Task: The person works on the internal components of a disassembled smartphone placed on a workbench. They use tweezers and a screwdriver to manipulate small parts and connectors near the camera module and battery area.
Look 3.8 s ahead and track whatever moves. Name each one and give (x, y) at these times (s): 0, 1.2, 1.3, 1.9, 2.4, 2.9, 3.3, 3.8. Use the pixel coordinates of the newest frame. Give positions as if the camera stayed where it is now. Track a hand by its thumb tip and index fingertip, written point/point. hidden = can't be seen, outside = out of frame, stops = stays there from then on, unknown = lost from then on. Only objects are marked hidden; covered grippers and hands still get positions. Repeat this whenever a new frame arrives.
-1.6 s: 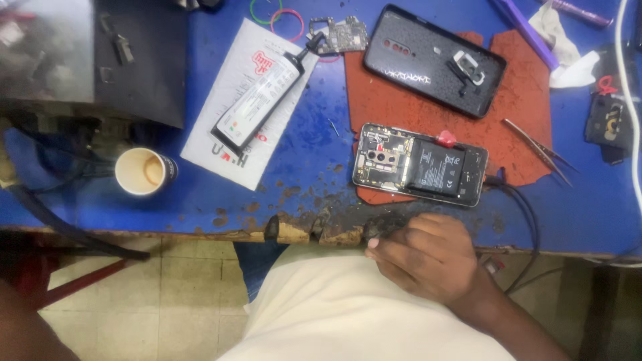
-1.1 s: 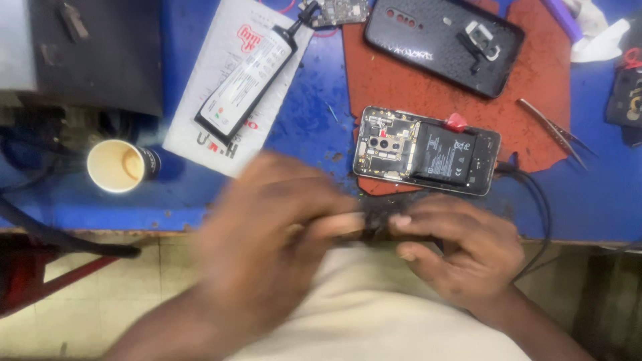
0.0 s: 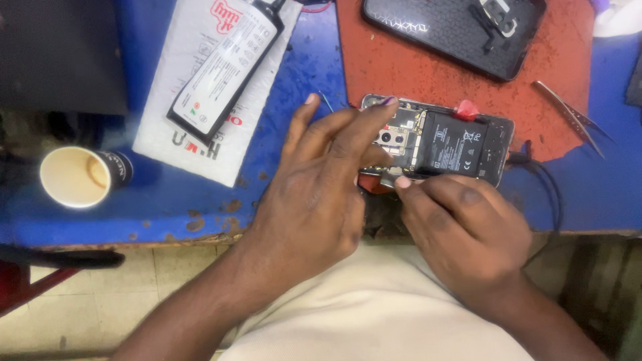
flat metal blade: (389, 180) (390, 179) (390, 178) (397, 180) (394, 178) (397, 173) (450, 180) (463, 177)
left hand: (350, 182)/(384, 97) (355, 178)/(383, 92) (354, 180)/(388, 93) (352, 184)/(394, 103) (360, 186)/(399, 110) (361, 187)/(402, 114) (362, 175)/(392, 125) (379, 188)/(385, 173)
right hand: (403, 196)/(408, 183) (406, 201)/(400, 182) (404, 198)/(400, 182) (406, 195)/(402, 182) (406, 193)/(408, 178) (406, 189)/(410, 175) (463, 190)/(474, 180) (480, 178)/(485, 179)

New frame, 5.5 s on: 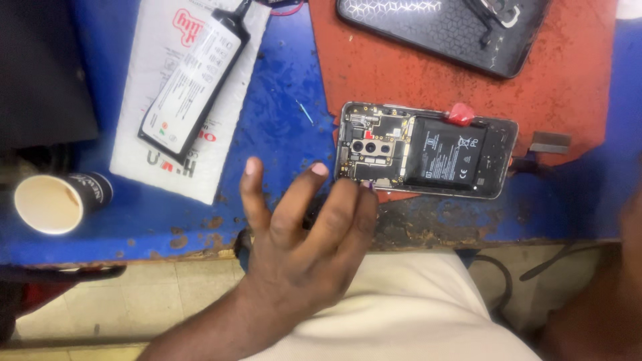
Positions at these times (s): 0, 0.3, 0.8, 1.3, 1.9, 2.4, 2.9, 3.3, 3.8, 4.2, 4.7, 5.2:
metal tweezers: hidden (541, 174) (470, 208) (456, 199) (452, 213) (457, 209) (451, 215) (462, 208) (463, 209) (487, 212) (480, 212) (469, 217)
left hand: (361, 218)/(361, 196) (359, 211)/(361, 198) (359, 204)/(367, 189) (355, 207)/(367, 186) (358, 205)/(366, 187) (361, 206)/(367, 190) (359, 208)/(366, 188) (361, 209)/(366, 190) (351, 210)/(357, 194) (360, 207)/(369, 184) (359, 211)/(369, 184) (363, 214)/(370, 186)

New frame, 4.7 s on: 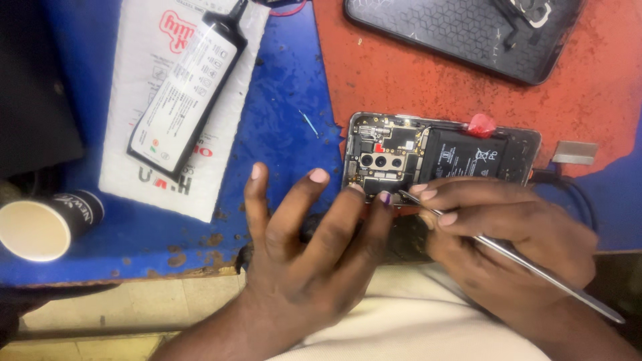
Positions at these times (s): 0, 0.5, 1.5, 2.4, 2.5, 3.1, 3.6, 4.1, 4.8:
metal tweezers: (510, 255) (497, 261) (498, 255) (522, 255) (532, 257) (581, 161) (609, 107) outside outside
left hand: (366, 235)/(377, 206) (370, 237)/(377, 208) (369, 233)/(378, 206) (372, 233)/(380, 204) (372, 233)/(380, 205) (364, 233)/(377, 204) (368, 229)/(382, 195) (424, 205)/(440, 153) (423, 214)/(460, 156)
right hand: (421, 215)/(453, 216) (413, 225)/(441, 223) (419, 217)/(439, 219) (435, 221)/(457, 218) (455, 223)/(480, 222) (634, 147)/(637, 141) outside (467, 200)/(508, 133) (460, 205)/(478, 169)

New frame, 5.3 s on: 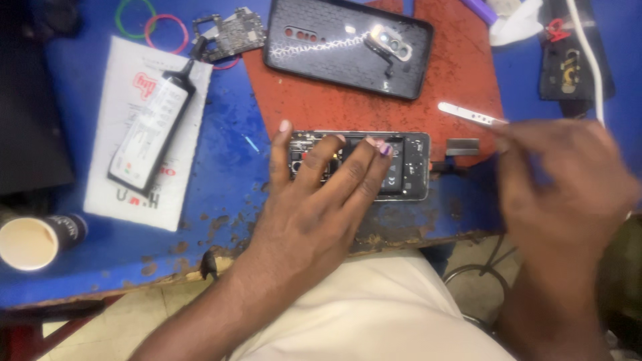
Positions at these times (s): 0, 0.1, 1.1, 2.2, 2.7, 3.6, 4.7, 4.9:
black motherboard cover: (564, 72) (564, 72) (587, 51) (420, 187) (352, 218) (316, 165) (324, 166) (326, 165)
left hand: (355, 198)/(378, 157) (356, 199)/(379, 154) (287, 204)/(301, 173) (288, 230)/(293, 219) (311, 244)/(310, 249) (271, 210)/(275, 188) (290, 223)/(293, 192) (298, 216)/(296, 201)
right hand: (495, 139)/(491, 135) (502, 142)/(505, 134) (578, 83)/(609, 63) (423, 227)/(461, 173) (347, 235)/(354, 185) (344, 202)/(323, 184) (361, 203)/(330, 187) (362, 201)/(331, 187)

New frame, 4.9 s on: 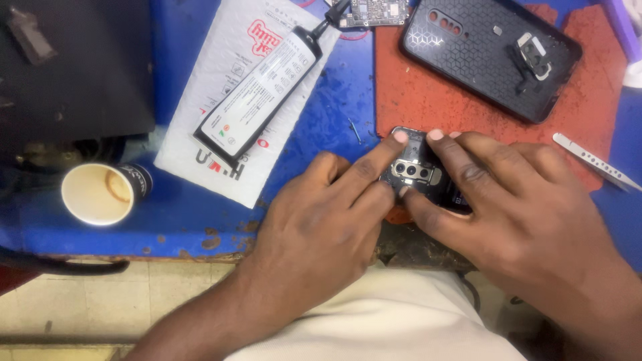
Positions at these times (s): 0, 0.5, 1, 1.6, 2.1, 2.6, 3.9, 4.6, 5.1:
black motherboard cover: (417, 168) (424, 170) (425, 174) (436, 174) (445, 173) (444, 169) (441, 183) stops
pink-purple precision screwdriver: hidden hidden hidden hidden hidden hidden hidden (564, 149) (540, 159)
left hand: (374, 214)/(377, 199) (381, 200)/(392, 182) (385, 205)/(395, 178) (397, 206)/(422, 147) (401, 200)/(431, 137) (402, 202)/(429, 138) (408, 207)/(441, 112) (408, 211)/(430, 161) (407, 214)/(430, 160)
right hand: (444, 214)/(416, 192) (437, 213)/(420, 195) (431, 214)/(434, 190) (424, 212)/(430, 191) (464, 188)/(466, 176) (428, 210)/(441, 183) outside (629, 155)/outside (511, 157)/(546, 142)

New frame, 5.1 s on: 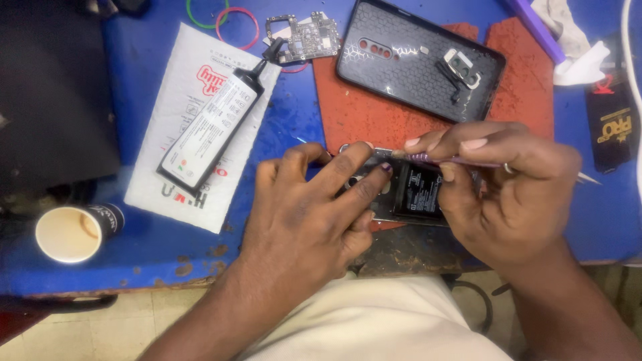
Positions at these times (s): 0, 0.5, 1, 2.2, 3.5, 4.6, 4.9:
pink-purple precision screwdriver: (466, 160) (452, 153) (438, 151) (560, 119) (591, 71) (478, 213) (471, 217)
right hand: (446, 161)/(464, 145) (423, 166)/(435, 148) (393, 158)/(429, 134) (500, 129)/(520, 98) (569, 90)/(554, 79) (457, 209)/(510, 206) (450, 215)/(506, 212)

